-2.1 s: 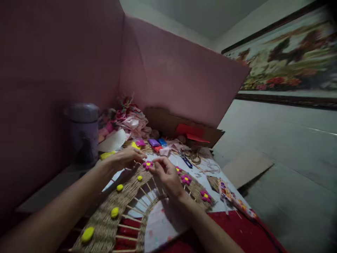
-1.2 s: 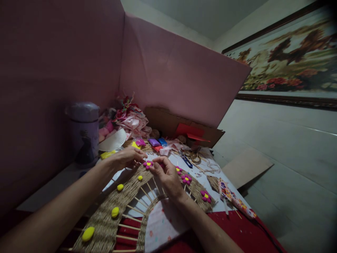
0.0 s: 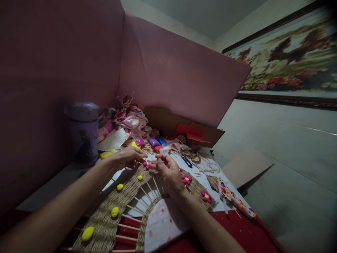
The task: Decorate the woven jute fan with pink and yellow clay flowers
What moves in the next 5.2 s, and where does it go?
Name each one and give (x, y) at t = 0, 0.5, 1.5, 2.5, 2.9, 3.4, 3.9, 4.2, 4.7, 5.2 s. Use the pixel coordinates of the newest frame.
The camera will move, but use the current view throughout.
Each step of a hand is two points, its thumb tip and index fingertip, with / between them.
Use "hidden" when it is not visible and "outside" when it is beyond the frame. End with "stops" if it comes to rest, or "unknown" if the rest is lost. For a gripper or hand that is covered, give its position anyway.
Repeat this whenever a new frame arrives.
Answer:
right hand: (157, 159)/(157, 157) (161, 156)/(161, 156) (165, 153)/(166, 153) (163, 155)/(161, 155) (159, 158)/(159, 157) (155, 172)/(151, 171) (158, 164)/(153, 165) (156, 166)/(151, 166) (159, 171)/(152, 170) (159, 171)/(156, 171)

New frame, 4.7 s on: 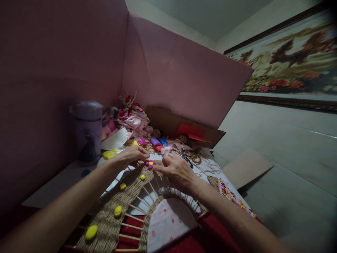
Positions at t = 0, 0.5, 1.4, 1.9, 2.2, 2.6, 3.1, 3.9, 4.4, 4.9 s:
right hand: (161, 171)/(154, 170) (161, 171)/(158, 170) (159, 170)/(160, 172) (161, 166)/(155, 163) (158, 178)/(149, 167) (161, 173)/(152, 167) (156, 166)/(153, 169) (155, 165)/(152, 168) (157, 166)/(155, 168) (159, 162)/(157, 164)

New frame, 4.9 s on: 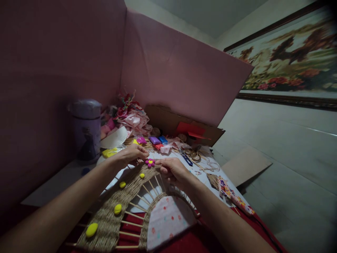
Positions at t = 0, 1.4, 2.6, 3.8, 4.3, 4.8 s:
pink clay lump: hidden hidden (163, 160) (164, 164) (155, 157) (158, 162)
left hand: (151, 157)/(148, 158) (175, 175)/(170, 175) (165, 156)/(167, 163) (166, 166)/(165, 163) (155, 158)/(156, 155) (158, 160)/(154, 163)
right hand: (159, 160)/(156, 162) (170, 179)/(170, 175) (177, 167)/(173, 169) (176, 173)/(172, 171) (176, 175)/(170, 173) (162, 166)/(157, 164)

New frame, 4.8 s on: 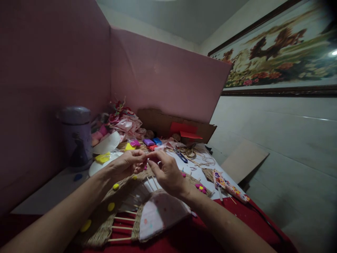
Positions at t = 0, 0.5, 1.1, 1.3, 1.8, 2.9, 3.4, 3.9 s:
left hand: (147, 157)/(144, 160) (151, 161)/(150, 166) (152, 161)/(151, 167) (152, 160)/(150, 165) (149, 156)/(149, 157) (142, 157)/(137, 158) (139, 153)/(136, 160) (138, 159)/(137, 163)
right hand: (151, 162)/(146, 160) (155, 163)/(149, 163) (155, 166)/(150, 166) (157, 160)/(157, 162) (161, 161)/(158, 161) (157, 160)/(157, 163) (160, 158)/(158, 165) (162, 159)/(160, 164)

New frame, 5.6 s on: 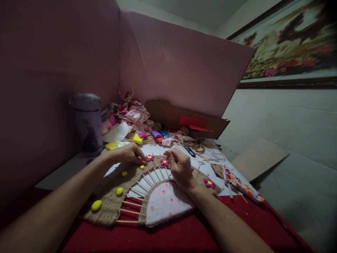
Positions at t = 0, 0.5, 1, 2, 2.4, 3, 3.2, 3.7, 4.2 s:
left hand: (144, 163)/(147, 163) (146, 160)/(138, 159) (147, 161)/(138, 161) (148, 162)/(139, 162) (147, 162)/(145, 161) (142, 166)/(145, 166) (139, 162)/(144, 162) (137, 162)/(142, 162) (142, 159)/(146, 159)
right hand: (167, 153)/(165, 157) (167, 153)/(165, 159) (167, 153)/(165, 159) (167, 154)/(165, 160) (166, 154)/(165, 159) (166, 154)/(165, 160) (166, 154)/(166, 160) (166, 154)/(165, 161) (163, 155)/(162, 146)

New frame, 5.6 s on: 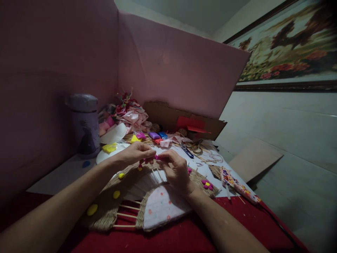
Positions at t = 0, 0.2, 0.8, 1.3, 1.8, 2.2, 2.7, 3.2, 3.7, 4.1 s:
small pink clay petal: hidden hidden (153, 147) (156, 154) (153, 147) (151, 142) (152, 145) (153, 146) (153, 146) (150, 147)
left hand: (158, 153)/(154, 163) (159, 159)/(155, 165) (153, 147)/(154, 150) (157, 155)/(156, 155) (162, 160)/(160, 161) (152, 143)/(152, 144) (153, 145)/(151, 149) (152, 148)/(155, 148) (152, 151)/(154, 147) (151, 148)/(153, 148)
right hand: (160, 160)/(158, 159) (159, 162)/(158, 161) (160, 159)/(159, 159) (158, 160)/(160, 158) (157, 161)/(159, 161) (162, 156)/(163, 156) (162, 156)/(165, 156) (165, 154)/(163, 153) (168, 151)/(165, 153) (168, 153)/(165, 153)

